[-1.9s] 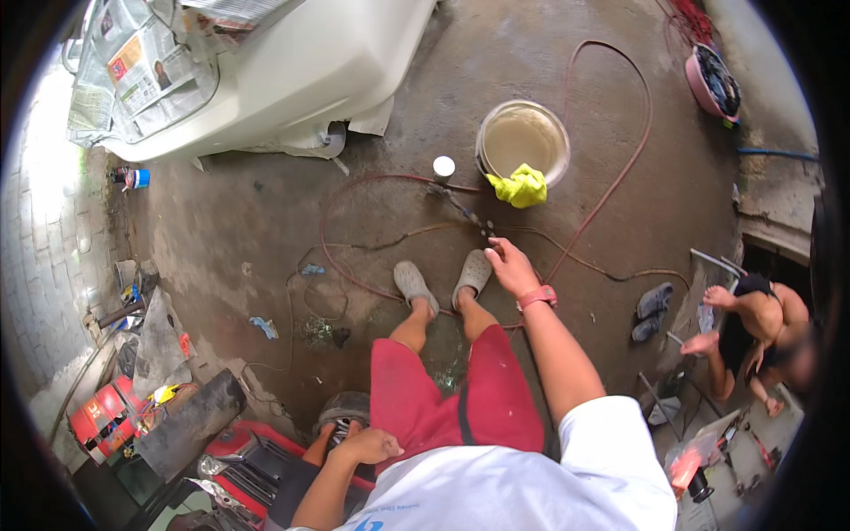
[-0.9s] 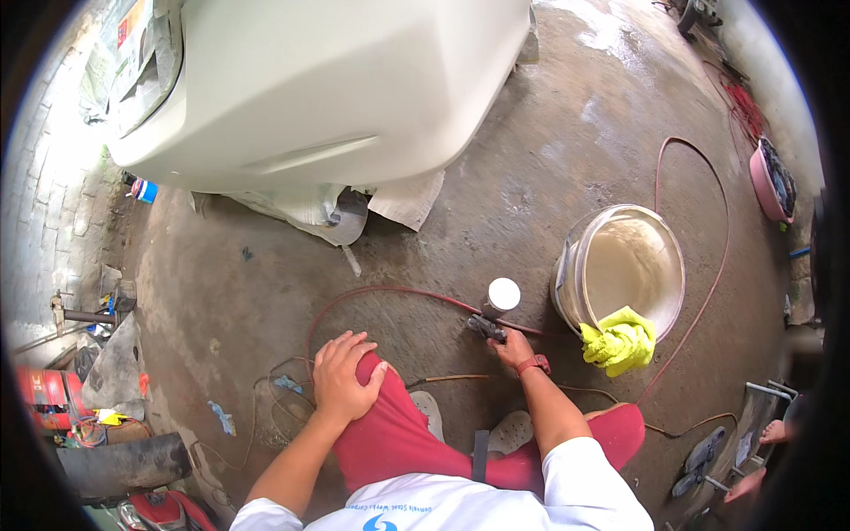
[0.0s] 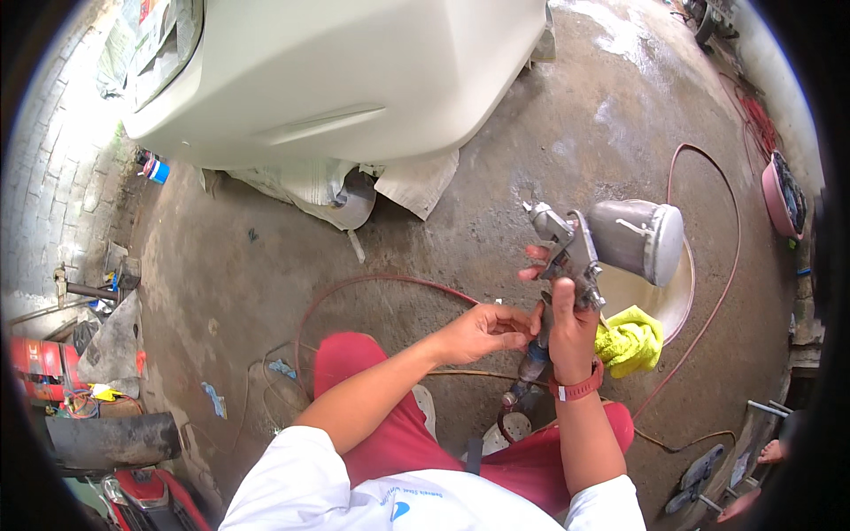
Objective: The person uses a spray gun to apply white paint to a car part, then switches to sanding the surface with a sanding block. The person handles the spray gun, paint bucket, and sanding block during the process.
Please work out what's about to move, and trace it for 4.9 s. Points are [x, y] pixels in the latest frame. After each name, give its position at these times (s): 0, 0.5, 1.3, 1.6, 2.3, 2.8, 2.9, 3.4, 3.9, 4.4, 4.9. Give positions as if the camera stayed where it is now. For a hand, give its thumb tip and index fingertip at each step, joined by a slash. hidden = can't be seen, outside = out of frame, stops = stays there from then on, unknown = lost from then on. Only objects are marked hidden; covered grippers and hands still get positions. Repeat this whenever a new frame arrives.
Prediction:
metal spray gun with paint cup: [588, 252] [576, 254] [556, 260] [559, 260] [553, 259] [551, 258] [551, 257] [562, 256] [557, 244] [537, 249] [540, 246]
left hand: [522, 341]/[534, 332] [522, 344]/[517, 344] [512, 351]/[506, 353] [514, 351]/[507, 353] [511, 353]/[505, 353] [509, 352]/[503, 353] [509, 351]/[503, 353] [507, 335]/[501, 340] [498, 333]/[493, 333] [476, 332]/[492, 317] [480, 334]/[498, 316]
right hand: [567, 275]/[546, 250] [581, 297]/[532, 261] [573, 291]/[527, 250] [569, 288]/[524, 257] [570, 285]/[511, 276] [561, 284]/[517, 255] [562, 283]/[524, 246] [584, 290]/[521, 241] [552, 284]/[525, 236] [525, 285]/[519, 231] [535, 285]/[529, 232]

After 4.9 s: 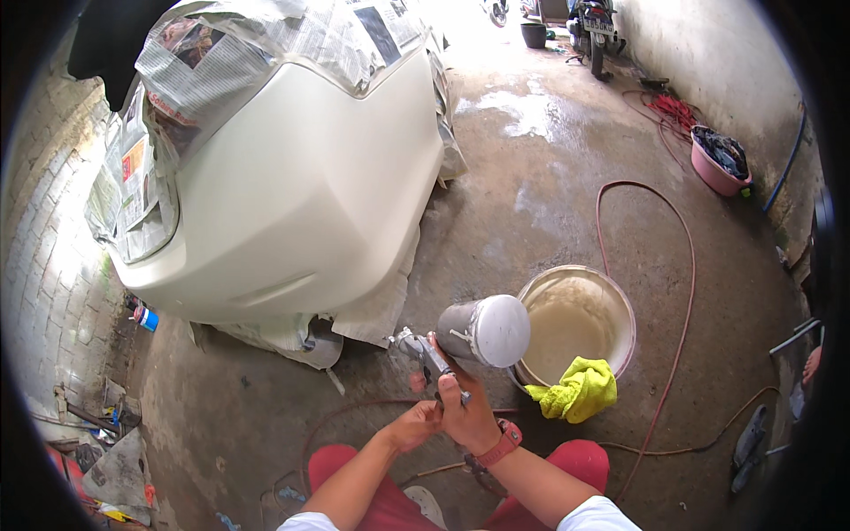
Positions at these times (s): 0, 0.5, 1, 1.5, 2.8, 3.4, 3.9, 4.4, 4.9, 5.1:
metal spray gun with paint cup: [449, 345] [452, 341] [457, 338] [429, 326] [495, 258] [433, 231] [285, 300] [469, 246] [453, 328] [430, 326]
red air hose: [398, 402] [398, 395] [392, 393] [344, 398] [433, 486] [400, 486] [322, 487] [383, 466] [410, 502] [396, 499]
left hand: [443, 426]/[457, 409] [454, 423]/[444, 424] [454, 418]/[448, 419] [430, 414]/[427, 423] [458, 371]/[478, 350] [448, 358]/[467, 340] [417, 370]/[431, 342] [430, 370]/[457, 348] [440, 425]/[443, 421] [434, 428]/[435, 423]
right hand: [440, 374]/[433, 338] [451, 372]/[436, 337] [454, 364]/[437, 335] [431, 348]/[401, 346] [507, 256]/[465, 285] [437, 224]/[414, 245] [280, 309]/[283, 333] [464, 270]/[459, 225] [464, 350]/[437, 328] [446, 349]/[411, 333]

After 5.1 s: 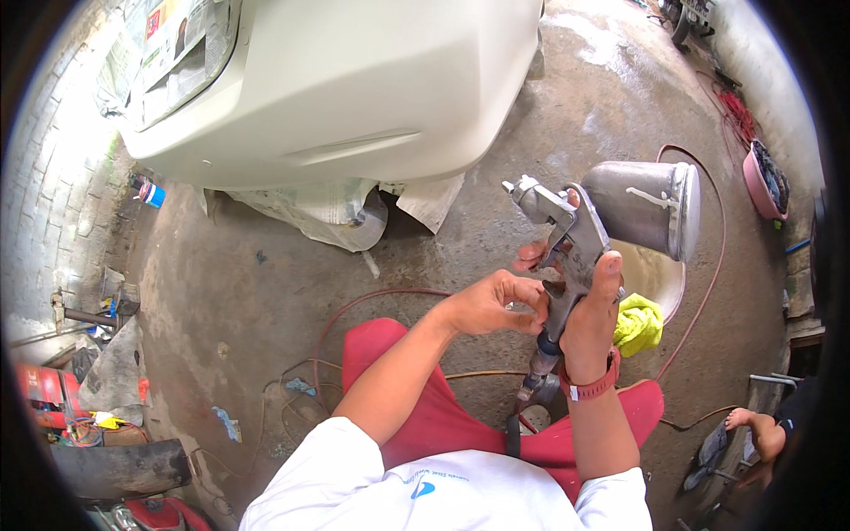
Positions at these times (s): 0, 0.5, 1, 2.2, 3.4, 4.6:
metal spray gun with paint cup: [592, 223] [542, 217] [571, 170] [479, 168] [500, 285] [501, 283]
red air hose: [518, 418] [542, 413] [566, 397] [408, 290] [395, 288] [388, 291]
left hand: [538, 334]/[536, 329] [498, 284]/[511, 270] [524, 272]/[533, 266] [525, 279]/[535, 263] [489, 353]/[490, 335] [471, 368]/[485, 357]
right hand: [622, 252]/[552, 224] [549, 254]/[498, 266] [577, 199]/[547, 203] [462, 244]/[440, 226] [498, 323]/[474, 298] [497, 310]/[474, 288]

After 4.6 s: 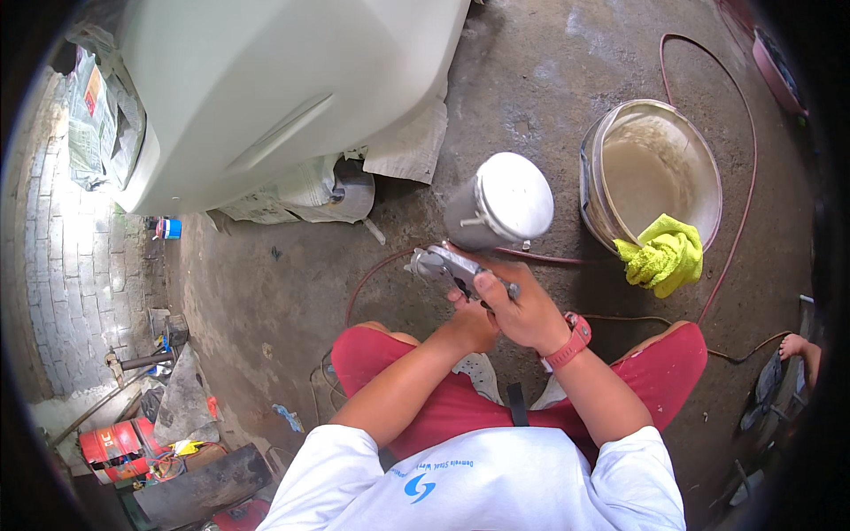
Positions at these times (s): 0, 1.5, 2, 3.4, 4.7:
metal spray gun with paint cup: [475, 239] [562, 174] [557, 174] [502, 170] [553, 150]
red air hose: [388, 260] [489, 235] [559, 350] [438, 248] [557, 357]
left hand: [493, 324]/[507, 309] [544, 282]/[535, 284] [526, 257]/[533, 259] [550, 275]/[555, 254] [529, 269]/[526, 264]
right hand: [471, 275]/[448, 250] [564, 209]/[529, 158] [563, 209]/[519, 154] [498, 208]/[466, 174] [553, 180]/[505, 170]

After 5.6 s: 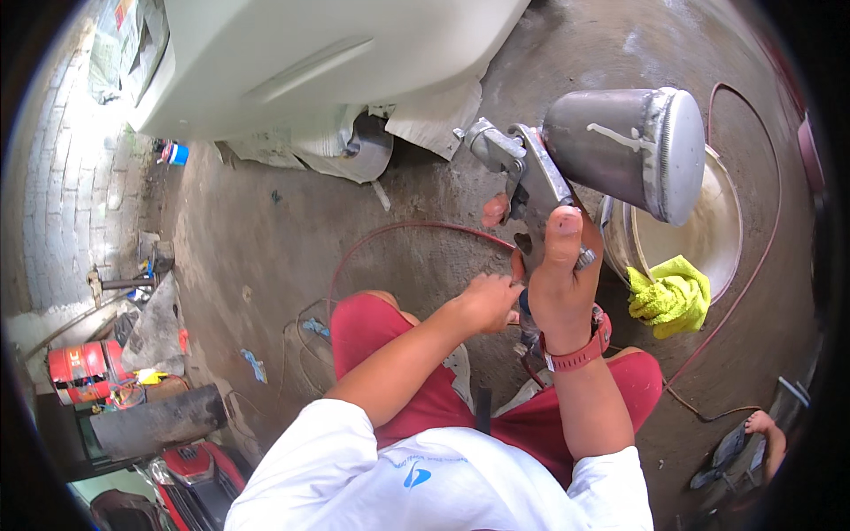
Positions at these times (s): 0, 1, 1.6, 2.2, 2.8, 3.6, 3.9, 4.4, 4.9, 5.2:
metal spray gun with paint cup: [568, 162] [600, 185] [548, 187] [632, 183] [569, 182] [588, 157] [564, 153] [595, 166] [591, 153] [649, 153]
red air hose: [527, 365] [540, 379] [475, 232] [523, 367] [444, 226] [474, 233] [436, 224] [457, 226] [422, 222] [464, 228]
left hand: [522, 306]/[518, 289] [524, 337]/[525, 311] [534, 328]/[529, 307] [519, 330]/[523, 306] [512, 323]/[518, 303] [515, 327]/[517, 304] [513, 325]/[513, 305] [520, 321]/[520, 303] [522, 320]/[525, 301] [507, 320]/[508, 300]
right hand: [556, 197]/[526, 143] [614, 227]/[567, 217] [569, 225]/[508, 199] [633, 230]/[583, 210] [617, 306]/[505, 184] [565, 202]/[543, 149] [544, 198]/[522, 159] [561, 206]/[556, 150] [560, 209]/[545, 141] [615, 207]/[611, 155]

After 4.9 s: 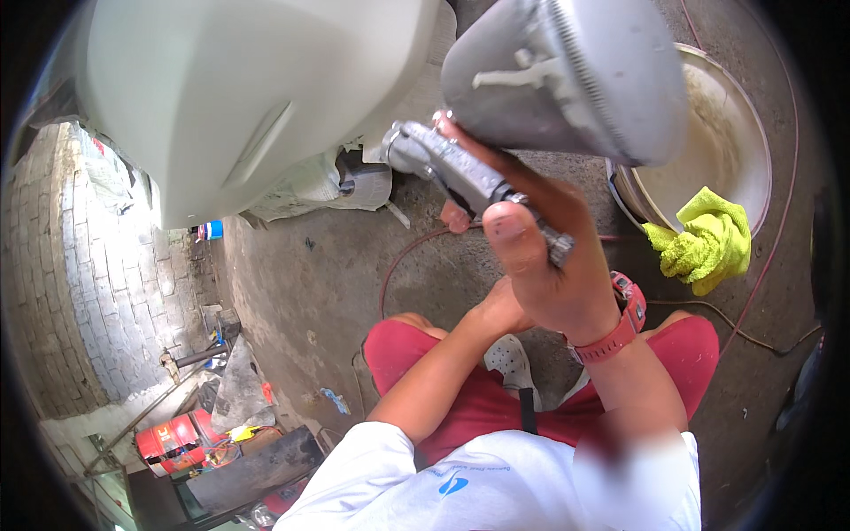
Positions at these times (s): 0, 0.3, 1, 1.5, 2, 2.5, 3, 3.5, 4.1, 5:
metal spray gun with paint cup: [498, 133] [579, 94] [496, 140] [543, 128] [459, 176] [552, 142] [472, 155] [563, 113] [460, 173] [478, 152]
red air hose: [432, 235] [477, 226] [465, 227] [488, 226] [563, 233] [591, 237] [573, 234] [486, 226] [429, 237] [437, 234]
left hand: [559, 303]/[559, 283] [546, 307]/[543, 284] [553, 308]/[541, 291] [541, 309]/[537, 296] [542, 312]/[553, 284] [552, 309]/[559, 281] [555, 304]/[559, 281] [549, 299]/[549, 282] [559, 295]/[564, 266] [550, 290]/[554, 265]
right hand: [466, 222]/[448, 142] [547, 188]/[541, 116] [489, 177]/[475, 158] [509, 168]/[508, 127] [449, 222]/[445, 194] [505, 190]/[508, 134] [458, 237]/[432, 174] [522, 189]/[504, 112] [460, 271]/[415, 181] [466, 218]/[440, 183]

